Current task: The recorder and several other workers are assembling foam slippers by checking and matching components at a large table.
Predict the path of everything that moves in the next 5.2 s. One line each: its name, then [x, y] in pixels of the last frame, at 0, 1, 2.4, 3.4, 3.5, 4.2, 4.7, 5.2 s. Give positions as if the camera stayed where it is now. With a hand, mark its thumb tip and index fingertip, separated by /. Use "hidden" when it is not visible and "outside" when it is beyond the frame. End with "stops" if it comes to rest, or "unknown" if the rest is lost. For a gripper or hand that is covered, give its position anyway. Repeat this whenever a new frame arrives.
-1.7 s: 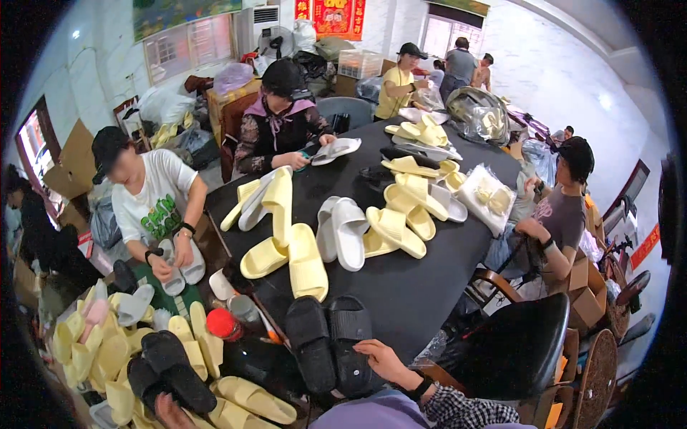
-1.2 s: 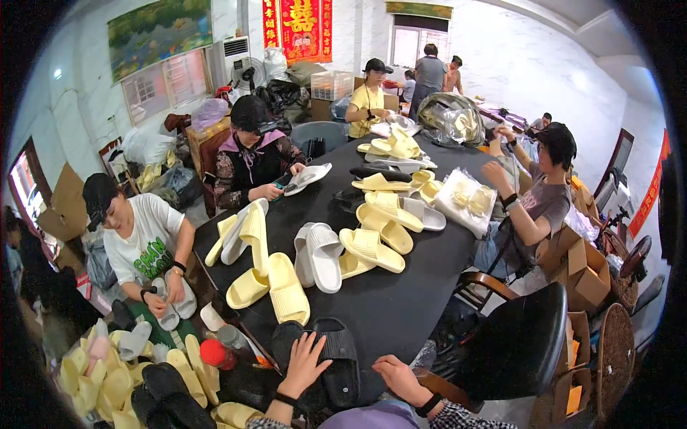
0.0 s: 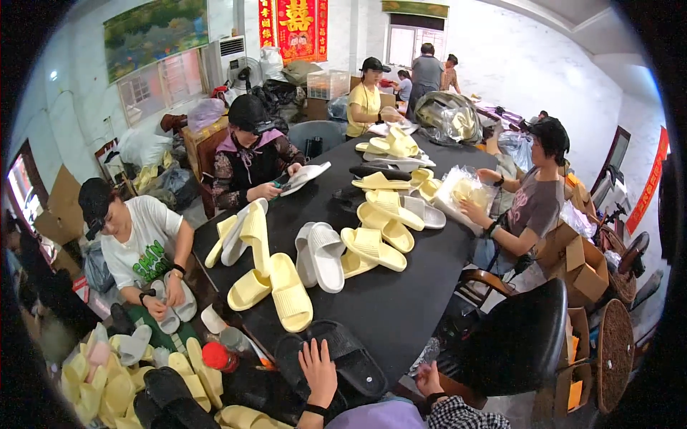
thin plastic tie: hidden hidden [383, 345] hidden hidden hidden hidden [314, 341]
left hand: [330, 363]/[324, 343] [313, 407]/[310, 393] [334, 420]/[335, 414] [347, 381]/[319, 368] [347, 380]/[320, 369] [344, 378]/[318, 366] [339, 373]/[324, 377] [338, 369]/[327, 377]
right hand: [432, 361]/[424, 366] [433, 347]/[432, 346] [387, 359]/[386, 357] [341, 367]/[334, 353] [341, 366]/[333, 350] [340, 361]/[329, 341] [337, 370]/[333, 355] [329, 346]/[328, 343]

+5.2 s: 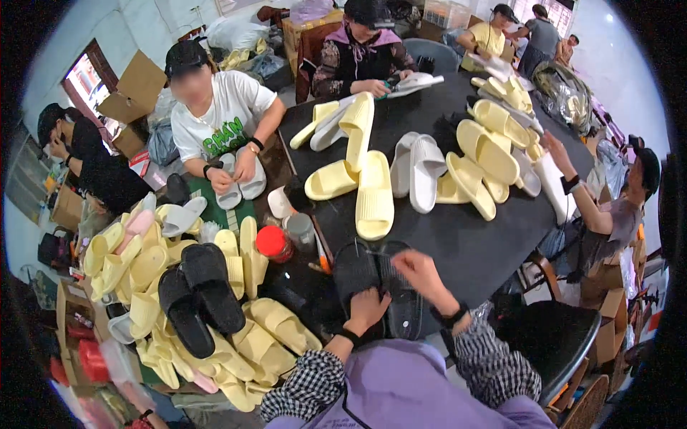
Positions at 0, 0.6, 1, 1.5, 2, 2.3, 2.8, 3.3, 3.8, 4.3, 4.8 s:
thin plastic tie: [384, 255] [357, 242] [375, 253] [368, 256] [378, 249] [377, 254] stops
left hand: [389, 294]/[374, 298] [391, 292]/[375, 294] [387, 303]/[374, 298] [367, 263]/[367, 256] [372, 258]/[374, 255] [372, 258]/[373, 256] [369, 259]/[368, 258] stops
right hand: [397, 266]/[396, 263] [359, 245]/[361, 242] [376, 250]/[376, 251] [377, 255]/[377, 255] [388, 248]/[388, 243] [387, 247]/[386, 239] [388, 250]/[381, 249] [382, 254]/[377, 252] stops

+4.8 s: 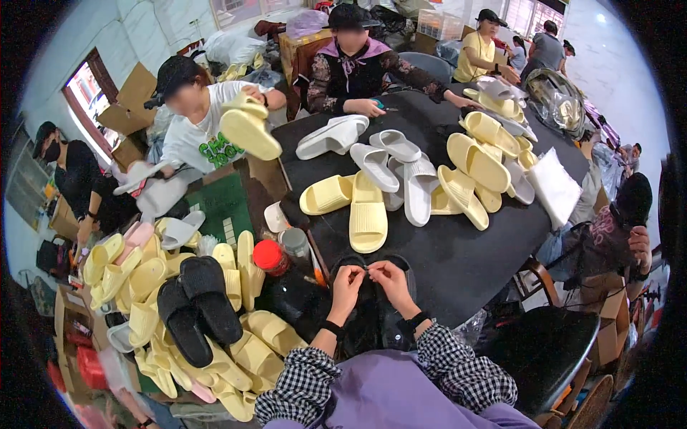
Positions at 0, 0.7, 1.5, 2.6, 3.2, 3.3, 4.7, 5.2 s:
pair of black slippers: [370, 304] [370, 304] [370, 304] [370, 304] [378, 296] [377, 298] [372, 291] [335, 286]
yellow slipper: [478, 163] [478, 163] [478, 163] [478, 163] [478, 163] [478, 163] [426, 310] [447, 298]
left hand: [361, 273]/[360, 271] [357, 273]/[357, 273] [358, 274]/[357, 274] [359, 273]/[358, 271] [385, 311]/[388, 287] [385, 312]/[388, 287] [384, 323]/[376, 307] [347, 328]/[337, 318]
right hand: [372, 270]/[369, 268] [373, 270]/[368, 267] [372, 272]/[367, 269] [389, 258]/[384, 255] [525, 217]/[525, 214] [536, 219]/[537, 215] [433, 325]/[437, 325] [447, 318]/[453, 314]

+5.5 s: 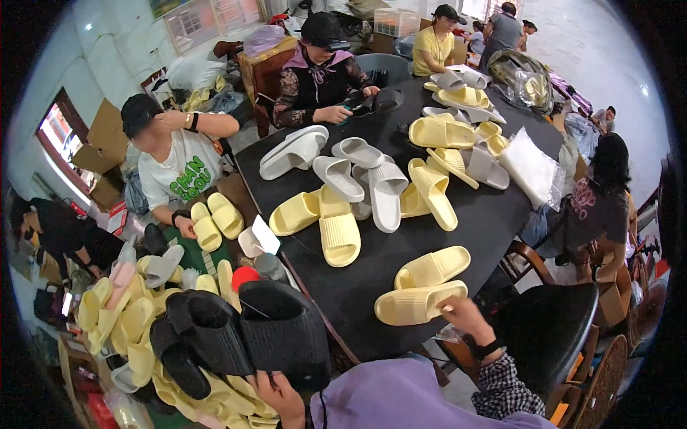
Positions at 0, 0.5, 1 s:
pair of black slippers: [255, 335] [267, 345] [267, 343]
yellow slipper: [433, 268] [417, 275] [406, 274]
left hand: [275, 372]/[266, 358] [282, 382]/[269, 372] [279, 382]/[265, 373]
right hand: [445, 314]/[443, 309] [426, 306]/[425, 271] [412, 296]/[408, 284]

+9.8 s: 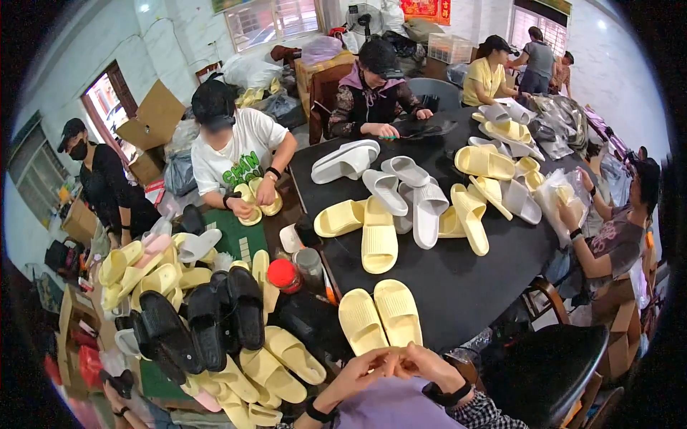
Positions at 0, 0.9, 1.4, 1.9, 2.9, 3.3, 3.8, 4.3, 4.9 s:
left hand: [386, 366]/[392, 348] [373, 369]/[372, 365] [371, 376]/[371, 371] [386, 382]/[384, 379] [382, 344]/[365, 330] [383, 347]/[366, 336] [382, 343]/[376, 341] [382, 341]/[378, 341] [389, 336]/[376, 341]
right hand: [408, 341]/[386, 373] [420, 351]/[413, 339] [420, 364]/[417, 360] [421, 375]/[419, 374] [381, 337]/[383, 326] [379, 338]/[380, 332] [376, 337]/[385, 334] [384, 345]/[387, 334] [364, 291]/[364, 289]

